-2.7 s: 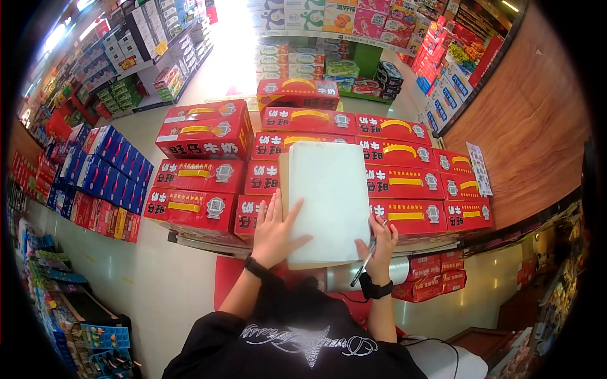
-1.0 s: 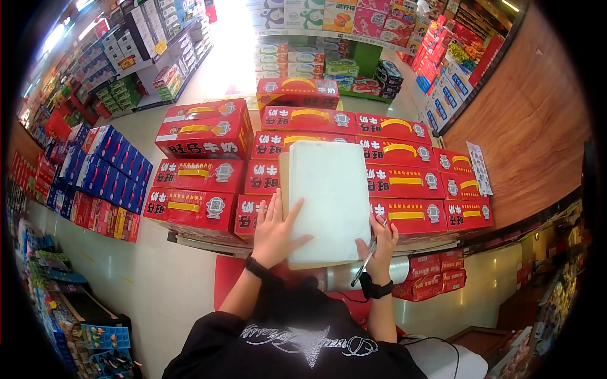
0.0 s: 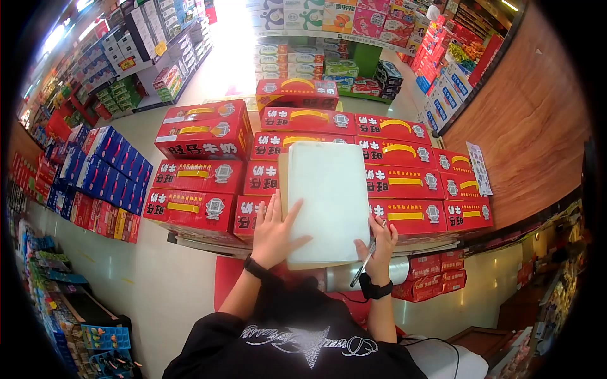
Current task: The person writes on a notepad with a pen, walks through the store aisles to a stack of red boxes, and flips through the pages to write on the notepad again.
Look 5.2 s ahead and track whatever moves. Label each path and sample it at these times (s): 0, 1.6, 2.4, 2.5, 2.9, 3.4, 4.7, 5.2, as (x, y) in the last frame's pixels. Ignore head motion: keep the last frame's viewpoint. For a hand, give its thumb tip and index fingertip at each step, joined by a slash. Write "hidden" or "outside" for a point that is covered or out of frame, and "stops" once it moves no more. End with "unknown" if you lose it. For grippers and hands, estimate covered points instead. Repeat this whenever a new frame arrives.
white notepad with tan cover: (326, 204) (326, 203) (326, 204) (326, 204) (326, 204) (326, 204) (333, 208) (340, 230)
clear pen with black cap: (366, 258) (366, 259) (366, 259) (366, 259) (366, 259) (366, 259) (377, 271) (406, 306)

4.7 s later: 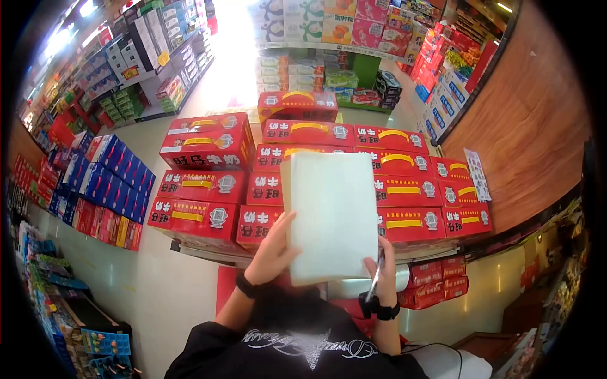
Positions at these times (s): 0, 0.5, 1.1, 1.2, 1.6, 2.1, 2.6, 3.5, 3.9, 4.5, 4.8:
white notepad with tan cover: (332, 216) (339, 237) (338, 253) (333, 257) (316, 273) (301, 278) (289, 277) (283, 263) (283, 261) (291, 249) (308, 257)
clear pen with black cap: (376, 277) (405, 310) (400, 316) (396, 318) (381, 317) (377, 261) (380, 234) (355, 175) (356, 147) (397, 184) (351, 231)
left hand: (300, 251)/(292, 210) (312, 287)/(316, 266) (306, 293)/(309, 272) (302, 290)/(305, 271) (288, 283)/(293, 275) (276, 287)/(281, 280) (263, 286)/(268, 277) (255, 273)/(260, 260) (254, 269)/(260, 259) (266, 257)/(273, 245) (287, 265)/(293, 249)
right hand: (364, 261)/(377, 237) (382, 293)/(396, 265) (375, 306)/(383, 280) (371, 307)/(378, 282) (362, 307)/(362, 293) (385, 263)/(385, 237) (386, 233)/(387, 232) (352, 191)/(354, 171) (343, 159)/(351, 139) (368, 166)/(369, 171) (343, 207)/(317, 216)

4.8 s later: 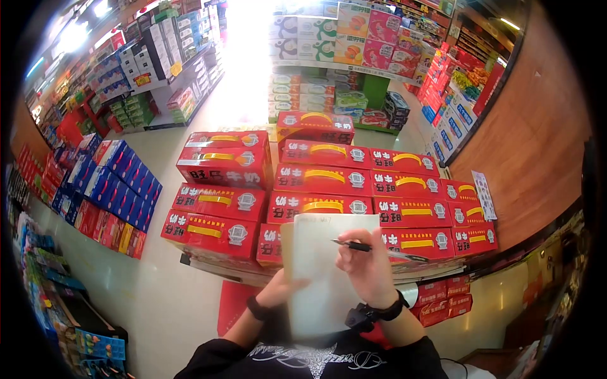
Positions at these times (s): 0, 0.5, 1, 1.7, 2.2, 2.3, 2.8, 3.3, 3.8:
clear pen with black cap: (379, 251) (354, 265) stops
right hand: (372, 228)/(348, 237) (324, 247)/(330, 245) (326, 245)/(330, 245) (321, 246)/(325, 246) (323, 243)/(327, 245) (324, 243)/(328, 244) stops

